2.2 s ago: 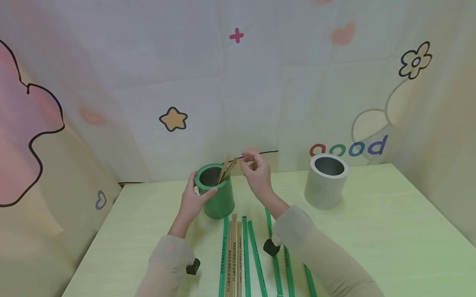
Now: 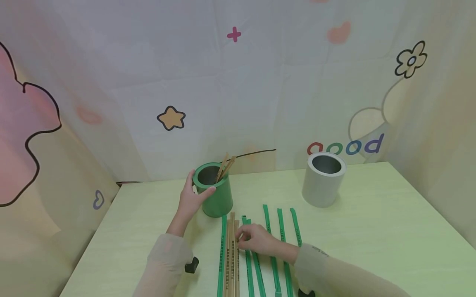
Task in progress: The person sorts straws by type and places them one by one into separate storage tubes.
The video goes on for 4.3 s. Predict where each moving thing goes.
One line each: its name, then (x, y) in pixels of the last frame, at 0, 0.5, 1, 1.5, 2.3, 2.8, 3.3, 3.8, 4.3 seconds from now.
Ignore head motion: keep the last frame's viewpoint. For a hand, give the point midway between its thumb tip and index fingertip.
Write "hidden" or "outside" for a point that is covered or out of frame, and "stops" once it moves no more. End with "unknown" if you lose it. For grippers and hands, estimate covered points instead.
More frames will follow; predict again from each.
brown paper-wrapped straw: (237, 260) (237, 260) (237, 259) (239, 260) (244, 261) (245, 257) (245, 254) (246, 244) (244, 219)
right hand: (239, 236) (238, 237) (237, 238) (237, 237) (240, 232) (242, 229) (242, 227) (241, 217) (246, 196)

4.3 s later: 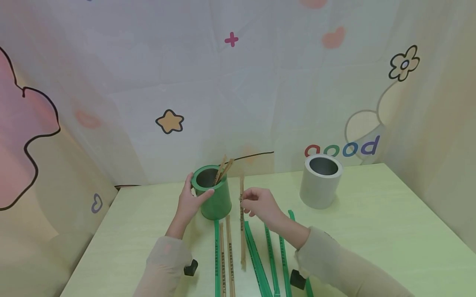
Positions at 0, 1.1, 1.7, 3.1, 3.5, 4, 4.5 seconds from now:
brown paper-wrapped straw: (242, 221) (248, 160) (243, 156) (214, 166) stops
right hand: (244, 198) (255, 154) (250, 152) (231, 171) (233, 176) (235, 188) (234, 203)

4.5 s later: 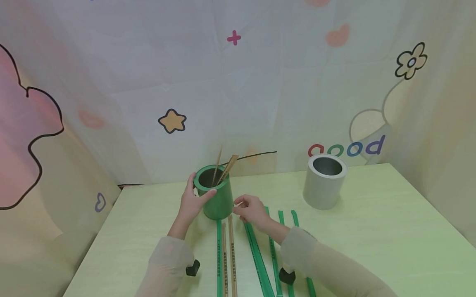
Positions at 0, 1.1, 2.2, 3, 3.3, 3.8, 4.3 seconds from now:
right hand: (236, 203) (234, 229) (233, 230) (235, 229) (235, 229) (235, 228) (234, 232)

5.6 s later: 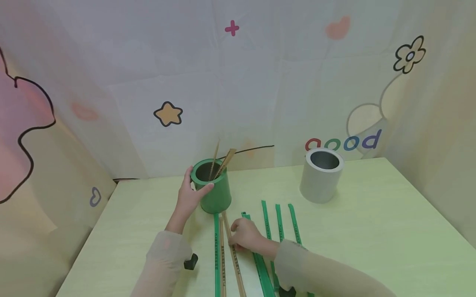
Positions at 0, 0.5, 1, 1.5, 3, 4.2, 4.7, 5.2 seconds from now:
brown paper-wrapped straw: (234, 255) (234, 256) (235, 255) (237, 256) (241, 251) (242, 190) (249, 161) (250, 147)
right hand: (233, 231) (234, 242) (235, 242) (237, 242) (239, 234) (245, 182) (252, 159) (250, 151)

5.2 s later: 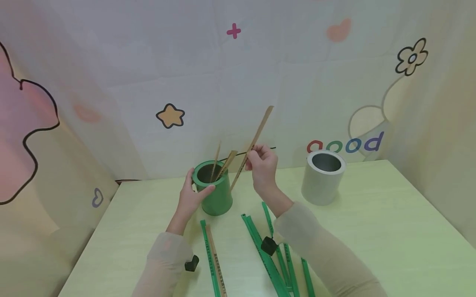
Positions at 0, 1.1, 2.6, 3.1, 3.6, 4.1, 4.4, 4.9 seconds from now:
brown paper-wrapped straw: (251, 148) (234, 157) (225, 166) stops
brown paper-wrapped straw: (217, 262) (217, 262) (217, 262) (217, 263) (223, 262) (225, 260) (225, 260) (229, 260)
right hand: (252, 153) (234, 164) (217, 229) (216, 233) (222, 233) (225, 236) stops

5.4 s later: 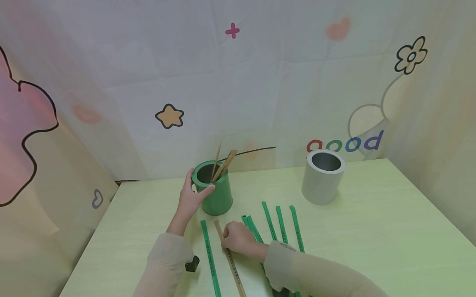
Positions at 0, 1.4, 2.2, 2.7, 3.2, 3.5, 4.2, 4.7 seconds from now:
brown paper-wrapped straw: (231, 260) (235, 261) (237, 258) (240, 251) (235, 234) (236, 205) (248, 153) (240, 155)
right hand: (229, 237) (229, 236) (229, 233) (232, 224) (234, 205) (241, 185) (259, 147) (250, 149)

